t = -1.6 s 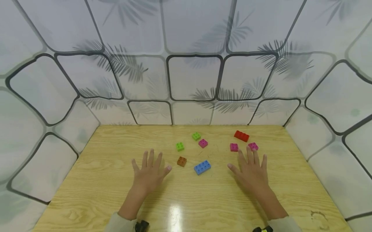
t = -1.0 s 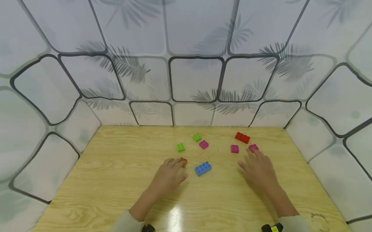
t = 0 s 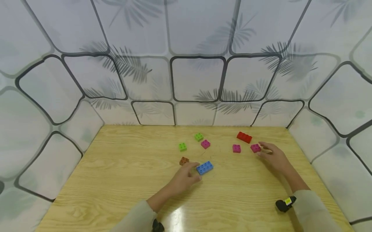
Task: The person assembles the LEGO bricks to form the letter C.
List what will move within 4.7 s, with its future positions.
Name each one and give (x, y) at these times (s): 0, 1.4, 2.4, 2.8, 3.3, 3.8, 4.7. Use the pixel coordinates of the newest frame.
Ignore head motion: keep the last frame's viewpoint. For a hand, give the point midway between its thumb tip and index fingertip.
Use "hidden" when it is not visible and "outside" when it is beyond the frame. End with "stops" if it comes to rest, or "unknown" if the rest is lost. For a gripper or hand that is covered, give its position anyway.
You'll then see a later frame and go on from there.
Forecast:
blue 2x4 brick: (205, 168) (206, 170) (203, 175) (201, 177) stops
magenta 2x2 brick: (256, 148) (254, 150) (234, 162) (223, 169) (214, 175) (211, 175) (210, 175)
right hand: (258, 147) (253, 149) (233, 162) (222, 169) (212, 175) (209, 174) (208, 175)

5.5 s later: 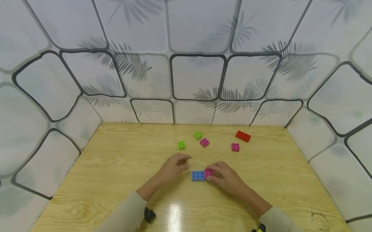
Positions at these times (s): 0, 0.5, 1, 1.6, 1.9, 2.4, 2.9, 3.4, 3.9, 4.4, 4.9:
brown 2x2 brick: (183, 161) (183, 161) (183, 160) (186, 163) (190, 168) (192, 173) stops
left hand: (190, 161) (186, 157) (186, 160) (188, 162) (192, 167) (194, 172) (195, 173) (195, 173) (193, 162) (184, 147) (183, 144)

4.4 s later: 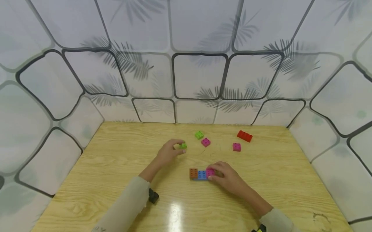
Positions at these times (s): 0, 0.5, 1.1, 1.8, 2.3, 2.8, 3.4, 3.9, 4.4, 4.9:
lime green 2x2 brick: (183, 146) (182, 144) (183, 145) (186, 153) (192, 169) stops
left hand: (185, 146) (185, 143) (185, 144) (189, 153) (194, 168) (196, 169) (197, 170) (197, 170) (198, 169) (199, 152)

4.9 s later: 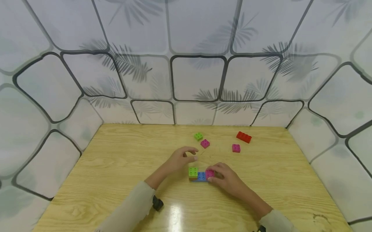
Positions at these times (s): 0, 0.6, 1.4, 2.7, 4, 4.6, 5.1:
magenta 2x2 brick: (205, 144) (205, 144) (205, 144) (204, 147) (200, 153) (192, 162) (191, 168)
left hand: (198, 154) (205, 143) (207, 143) (206, 146) (203, 153) (196, 162) (194, 168)

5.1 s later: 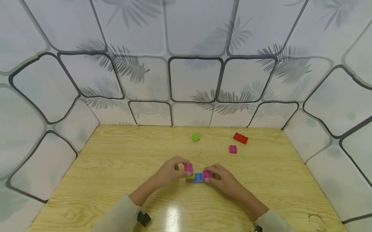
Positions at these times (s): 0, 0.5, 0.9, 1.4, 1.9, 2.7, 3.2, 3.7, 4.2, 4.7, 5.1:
lime green 2x2 brick: (196, 137) (196, 137) (196, 137) (196, 137) (196, 137) (196, 137) (196, 137) (196, 137) (196, 138) (194, 140) (190, 146)
left hand: (192, 169) (194, 169) (194, 170) (194, 170) (193, 164) (194, 136) (198, 137) (196, 137) (195, 138) (194, 140) (190, 146)

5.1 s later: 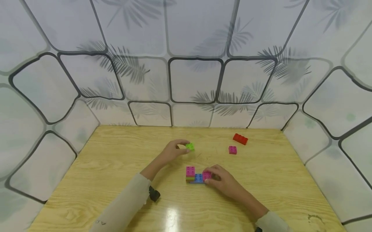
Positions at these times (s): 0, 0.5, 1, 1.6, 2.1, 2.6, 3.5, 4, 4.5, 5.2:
lime green 2x2 brick: (190, 147) (186, 159) (189, 168) stops
left hand: (190, 146) (186, 158) (189, 167) stops
right hand: (204, 176) (204, 176) (204, 176) (204, 175) (197, 169) (193, 169) (194, 169) (195, 167) (230, 142) (240, 136)

